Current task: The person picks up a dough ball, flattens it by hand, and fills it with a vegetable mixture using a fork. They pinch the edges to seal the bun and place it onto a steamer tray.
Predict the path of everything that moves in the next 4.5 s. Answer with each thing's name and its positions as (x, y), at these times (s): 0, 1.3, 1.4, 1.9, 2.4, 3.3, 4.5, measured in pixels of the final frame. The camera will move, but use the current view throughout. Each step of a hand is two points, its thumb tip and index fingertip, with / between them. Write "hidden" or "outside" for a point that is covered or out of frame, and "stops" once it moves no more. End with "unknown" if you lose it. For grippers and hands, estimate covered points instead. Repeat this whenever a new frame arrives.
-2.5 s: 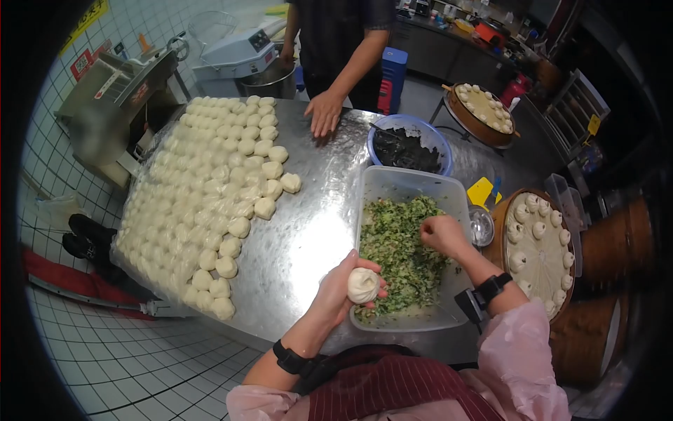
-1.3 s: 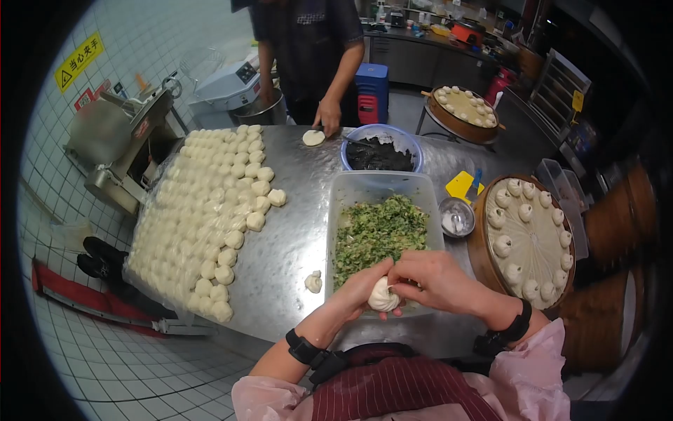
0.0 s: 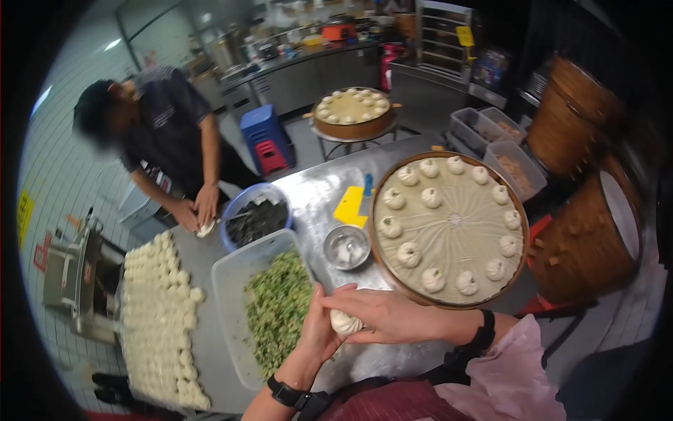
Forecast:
pleated white bun: (346, 320) hidden hidden hidden hidden hidden (444, 197)
white dough ball / bun: (190, 321) (190, 321) (190, 321) (193, 319) (203, 383) (229, 395) (217, 395)
left hand: (316, 284)/(353, 287) (222, 395)/(230, 390) (221, 401)/(227, 396) outside (199, 384)/(203, 379) (222, 391)/(229, 392) (195, 384)/(201, 372)
right hand: (353, 336)/(327, 298) (212, 257)/(208, 249) (175, 315)/(173, 307) (187, 323)/(197, 314) (200, 384)/(199, 369) (231, 401)/(217, 387) (295, 348)/(296, 344)

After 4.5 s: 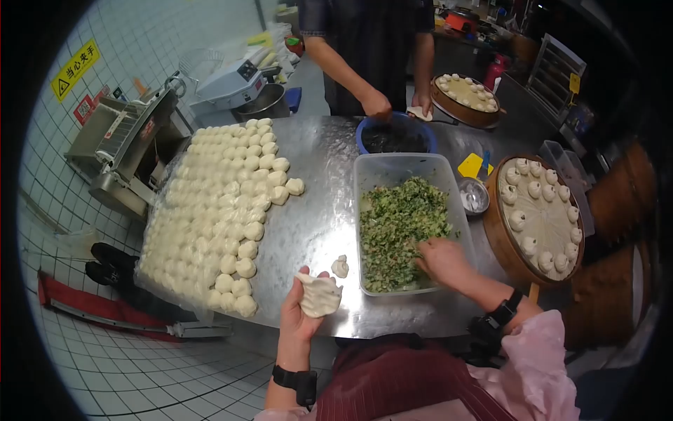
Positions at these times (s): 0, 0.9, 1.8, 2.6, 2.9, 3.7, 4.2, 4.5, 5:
white dough ball / bun: (320, 296) (357, 249) (360, 241) (397, 240) (397, 242) (412, 248) (418, 252) (422, 254) (423, 261)
metal fork: hidden hidden (406, 256) (441, 236) (433, 244) hidden hidden hidden hidden
left hand: (297, 275)/(308, 262) (352, 242)/(352, 237) (368, 251)/(354, 230) (398, 236)/(391, 223) (404, 241)/(392, 227) (406, 244)/(407, 232) (418, 251)/(416, 233) (421, 252)/(423, 238) (425, 257)/(427, 250)
right hand: (429, 260)/(430, 256) (402, 264)/(402, 269) (427, 264)/(426, 264) (459, 252)/(455, 246) (448, 261)/(447, 253) (429, 241)/(426, 237) (432, 242)/(429, 235) (431, 247)/(428, 244) (432, 255)/(429, 246)

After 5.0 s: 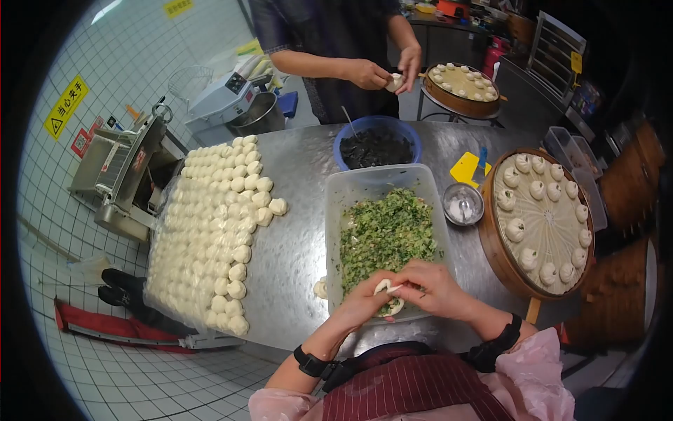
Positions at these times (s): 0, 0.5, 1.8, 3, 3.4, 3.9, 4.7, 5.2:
white dough ball / bun: (388, 297) (388, 283) (385, 276) (378, 276) (381, 283) (385, 286) (378, 292) (378, 287)
left hand: (395, 288)/(400, 279) (384, 275)/(391, 264) (375, 273)/(381, 260) (375, 277)/(377, 255) (381, 285)/(387, 263) (382, 295)/(388, 273) (362, 259)/(389, 275) (358, 258)/(382, 267)
right hand: (398, 291)/(395, 281) (403, 274)/(405, 268) (397, 275)/(397, 266) (394, 278)/(394, 268) (391, 283)/(390, 272) (393, 285)/(391, 276) (394, 290)/(390, 284) (395, 284)/(390, 276)

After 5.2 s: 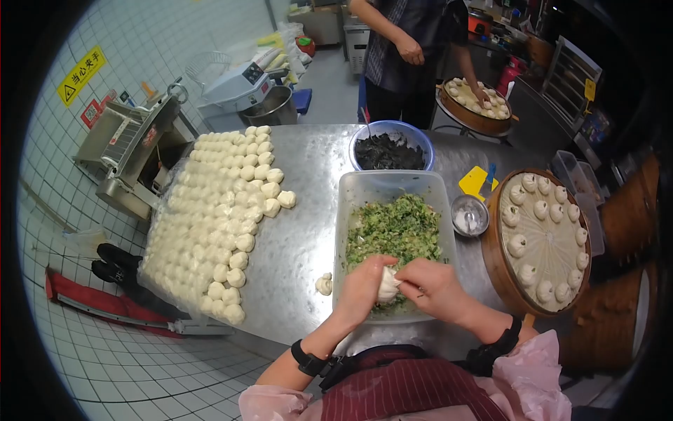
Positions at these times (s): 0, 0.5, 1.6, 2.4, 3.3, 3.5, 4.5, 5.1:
white dough ball / bun: (387, 285) (381, 295) (316, 294) (311, 288) (373, 292) (379, 295) (383, 292) (367, 281)
left hand: (371, 255)/(391, 266) (378, 248)/(389, 287) (301, 262)/(338, 277) (300, 258)/(329, 272) (352, 261)/(381, 265) (355, 267)/(385, 273) (377, 258)/(397, 274) (350, 254)/(378, 265)
right hand: (404, 283)/(401, 275) (396, 297)/(396, 291) (397, 265)/(398, 261) (375, 254)/(374, 256) (422, 285)/(420, 279) (430, 276)/(429, 271) (397, 294)/(393, 284) (433, 230)/(432, 230)

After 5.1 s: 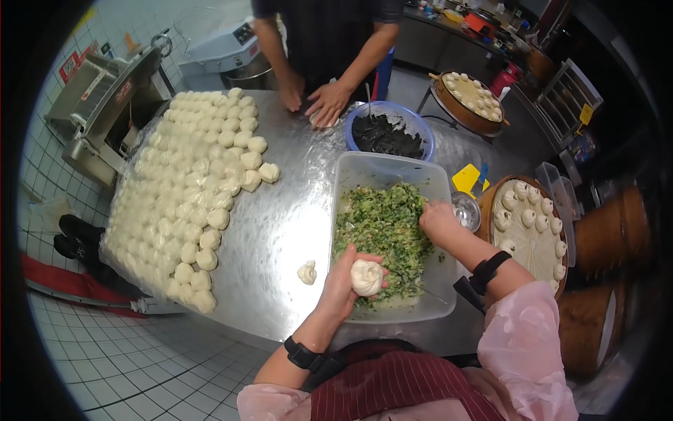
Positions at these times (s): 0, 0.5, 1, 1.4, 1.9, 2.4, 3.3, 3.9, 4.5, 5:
white dough ball / bun: (366, 278) (366, 277) (384, 291) (409, 304) (530, 278) (569, 245) hidden hidden hidden hidden
white dough ball / wrapper: (269, 173) (269, 173) (269, 173) (269, 173) (269, 173) (269, 173) (269, 173) (274, 181) (253, 300) (252, 302)
left hand: (349, 246)/(378, 260) (352, 245)/(381, 259) (368, 250)/(394, 268) (398, 260)/(418, 281) (481, 252)/(479, 264) (413, 255)/(420, 257) (238, 320)/(247, 316) (200, 310)/(211, 307) (243, 299)/(243, 297) (243, 291)/(249, 293)
right hand: (429, 225)/(428, 224) (428, 227)/(430, 225) (400, 284)/(403, 277) (424, 291)/(414, 273) (508, 288)/(515, 258) (546, 241)/(557, 235) (251, 205)/(256, 189) (264, 198)/(276, 183) (246, 296)/(249, 288) (248, 316)/(236, 289)

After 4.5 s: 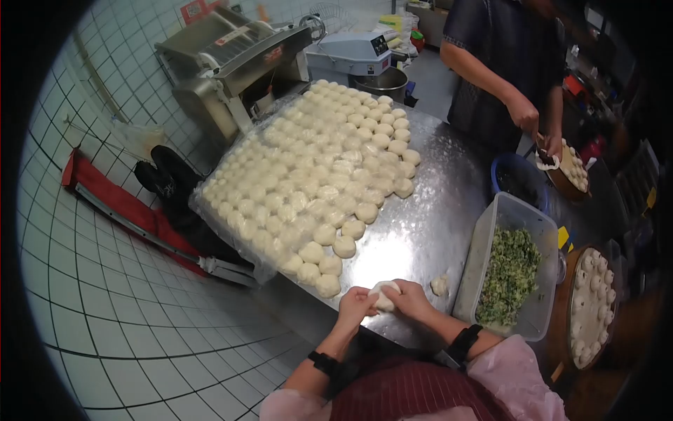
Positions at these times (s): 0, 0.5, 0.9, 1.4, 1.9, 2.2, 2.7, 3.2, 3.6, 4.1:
white dough ball / wrapper: (384, 297) (382, 298) (383, 293) (399, 308) (499, 292) (494, 287) (486, 287) (485, 285) (488, 276) (511, 294)
metal fork: hidden hidden hidden hidden hidden hidden (494, 324) (509, 323) (523, 321) (536, 311)
left hand: (375, 293)/(371, 291) (374, 286)/(376, 290) (371, 277)/(373, 280) (388, 281)/(406, 286) (512, 283)/(509, 274) (506, 278)/(500, 270) (496, 278)/(491, 269) (494, 277)/(487, 268) (494, 263)/(492, 257) (524, 291)/(518, 279)
right hand: (384, 291)/(385, 285) (381, 311)/(381, 282) (396, 298)/(398, 288) (429, 299)/(428, 286) (534, 318)/(534, 318) (534, 308)/(534, 309) (510, 324)/(501, 326) (505, 320)/(498, 321) (535, 325)/(525, 330) (544, 320)/(534, 319)

